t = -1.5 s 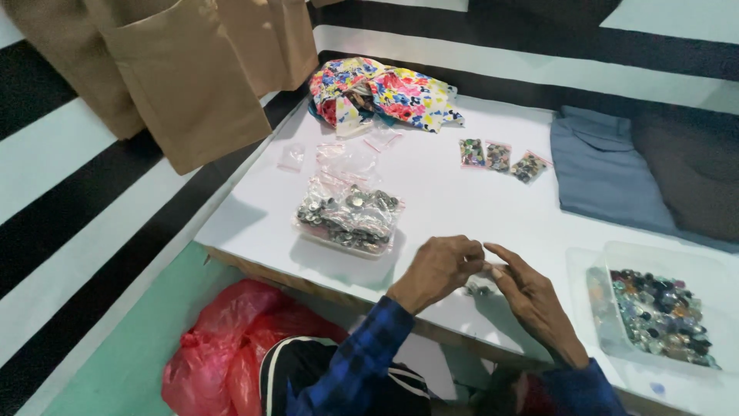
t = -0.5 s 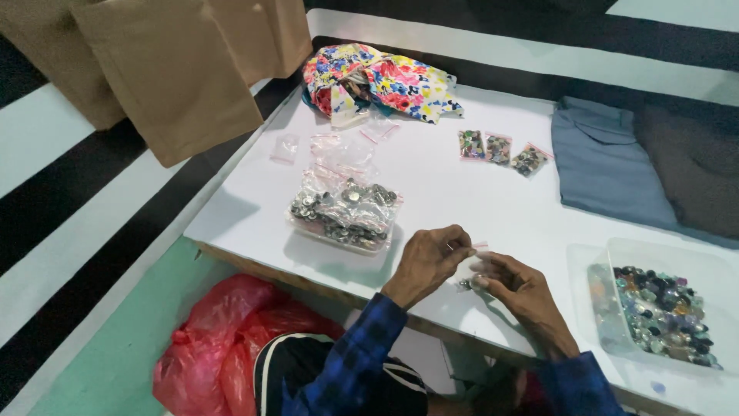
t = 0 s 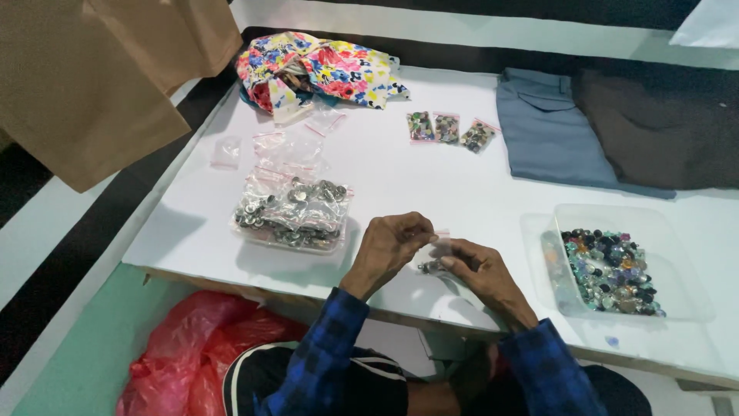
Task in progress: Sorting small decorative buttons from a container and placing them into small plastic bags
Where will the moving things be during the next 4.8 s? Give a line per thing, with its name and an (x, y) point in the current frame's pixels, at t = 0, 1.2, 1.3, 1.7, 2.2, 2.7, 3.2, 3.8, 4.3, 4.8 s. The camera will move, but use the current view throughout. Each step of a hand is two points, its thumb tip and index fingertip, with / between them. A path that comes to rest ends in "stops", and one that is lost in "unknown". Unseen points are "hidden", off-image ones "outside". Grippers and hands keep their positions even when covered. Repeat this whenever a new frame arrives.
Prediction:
small zip bag of silver buttons: (433, 255) (443, 240) (445, 244) (443, 248) (434, 242) (412, 224) (299, 191) (282, 192) (271, 198) (273, 202)
left hand: (429, 241)/(434, 235) (438, 262)/(423, 252) (439, 261)/(429, 247) (437, 254)/(429, 248) (409, 230)/(406, 234) (374, 239)/(379, 237) (262, 219)/(275, 222) (246, 208)/(255, 217) (248, 203)/(227, 195) (257, 207)/(245, 199)
right hand: (441, 259)/(432, 242) (443, 231)/(440, 229) (444, 232)/(441, 228) (444, 232)/(437, 230) (438, 254)/(431, 245) (427, 223)/(431, 209) (289, 159)/(291, 157) (270, 163)/(268, 160) (268, 177)/(255, 157) (262, 187)/(251, 176)

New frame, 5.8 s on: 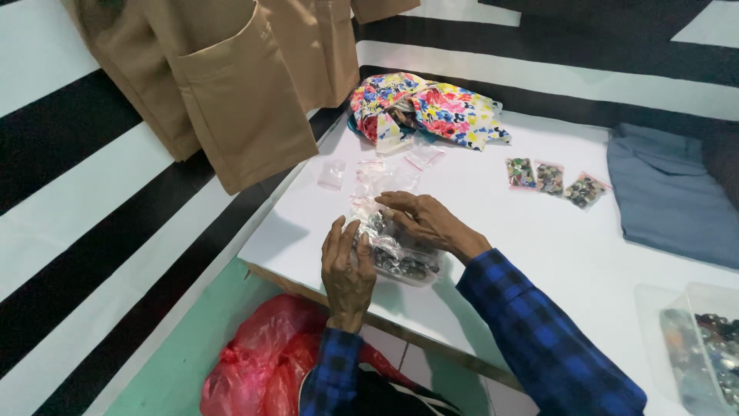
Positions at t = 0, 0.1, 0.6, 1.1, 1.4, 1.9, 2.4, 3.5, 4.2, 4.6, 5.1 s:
left hand: (363, 234)/(358, 220) (364, 235)/(356, 220) (396, 265)/(390, 262) (611, 333)/(616, 324) outside (708, 353)/(711, 342) (698, 358)/(724, 351) outside outside (725, 351)/(729, 353) outside
right hand: (388, 211)/(373, 198) (396, 207)/(380, 193) (432, 211)/(428, 202) (599, 272)/(596, 271) outside outside outside outside/(736, 363) outside outside outside

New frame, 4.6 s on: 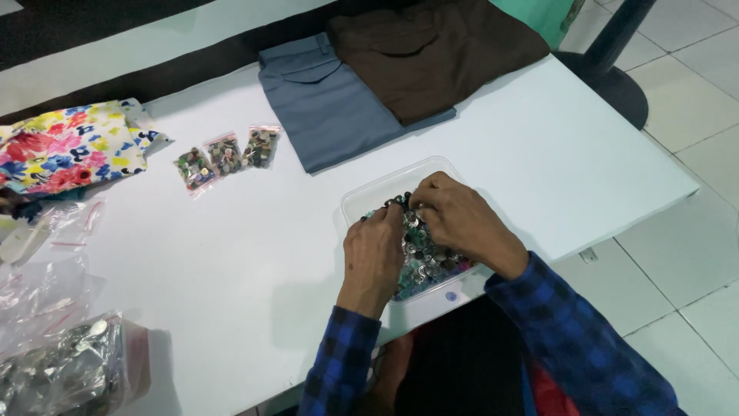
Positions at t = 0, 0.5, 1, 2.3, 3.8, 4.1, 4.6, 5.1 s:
bunch of dark round buttons: hidden hidden (401, 206) (398, 208) (320, 241) (260, 290) (260, 298) (254, 299)
left hand: (391, 232)/(397, 230) (394, 220)/(394, 215) (392, 211)/(395, 206) (397, 223)/(394, 214) (312, 254)/(308, 249) (249, 305)/(244, 299) (251, 311)/(249, 305) (249, 314)/(241, 300)
right hand: (423, 209)/(412, 205) (420, 211)/(418, 212) (413, 205)/(407, 197) (404, 211)/(401, 212) (321, 251)/(306, 234) (260, 302)/(253, 288) (260, 307)/(255, 296) (251, 314)/(247, 295)

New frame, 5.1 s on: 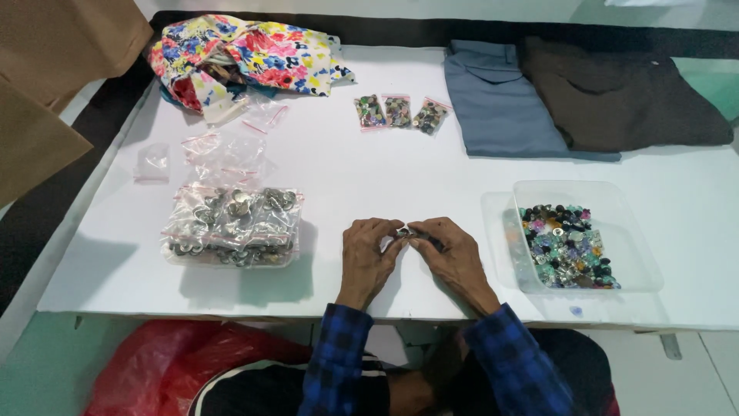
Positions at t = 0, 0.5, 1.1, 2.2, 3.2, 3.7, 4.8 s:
bunch of small metallic buttons: hidden hidden hidden hidden (564, 216) (591, 218) (404, 256)
left hand: (405, 240)/(403, 226) (405, 240)/(403, 227) (410, 243)/(408, 225) (541, 235)/(554, 223) (556, 228)/(569, 219) (577, 222)/(585, 219) (399, 258)/(400, 254)
right hand: (412, 240)/(410, 224) (414, 237)/(409, 225) (417, 240)/(419, 220) (579, 218)/(570, 212) (565, 236)/(563, 229) (598, 216)/(588, 217) (416, 255)/(412, 246)

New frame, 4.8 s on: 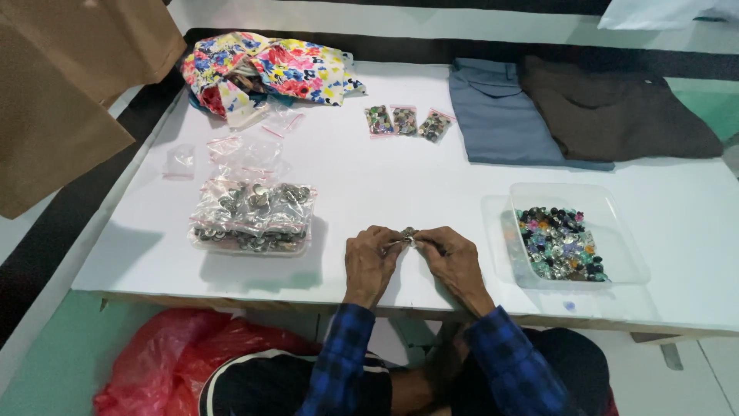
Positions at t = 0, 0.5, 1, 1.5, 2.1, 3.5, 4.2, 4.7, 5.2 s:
left hand: (403, 244)/(404, 240) (403, 245)/(402, 226) (406, 244)/(406, 229) (406, 244)/(406, 229) (404, 245)/(406, 230) (408, 252)/(406, 232) (408, 251)/(404, 231) (405, 257)/(397, 227) (543, 240)/(553, 231)
right hand: (419, 241)/(415, 233) (419, 245)/(424, 222) (418, 245)/(419, 226) (420, 244)/(419, 226) (420, 242)/(421, 221) (421, 249)/(418, 230) (423, 248)/(421, 227) (426, 252)/(436, 227) (588, 248)/(571, 237)

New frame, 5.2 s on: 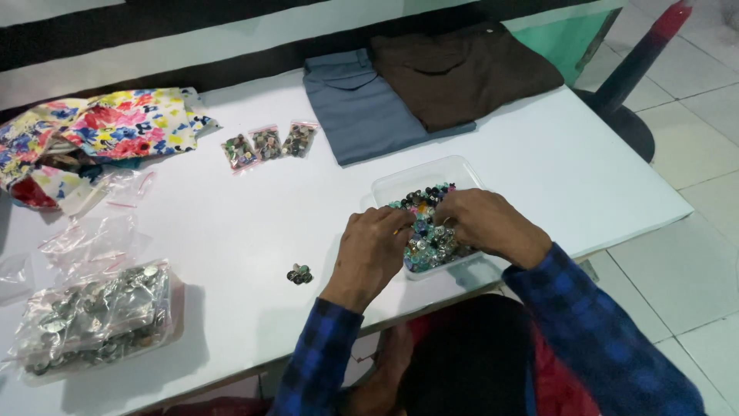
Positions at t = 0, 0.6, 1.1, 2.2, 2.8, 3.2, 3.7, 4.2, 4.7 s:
few small shiny buttons: hidden hidden hidden hidden (427, 211) (422, 212) (302, 295) stops
left hand: (413, 232)/(418, 221) (409, 237)/(420, 218) (409, 231)/(422, 209) (413, 223)/(419, 203) (427, 226)/(422, 208) (418, 218)/(415, 216) (296, 301)/(293, 294) (291, 303)/(283, 289) (294, 302)/(285, 288)
right hand: (456, 224)/(440, 218) (443, 230)/(435, 233) (451, 200)/(437, 198) (429, 214)/(429, 205) (434, 210)/(422, 212) (425, 209)/(417, 200) (319, 293)/(309, 292) (311, 292)/(306, 270) (310, 297)/(305, 268)

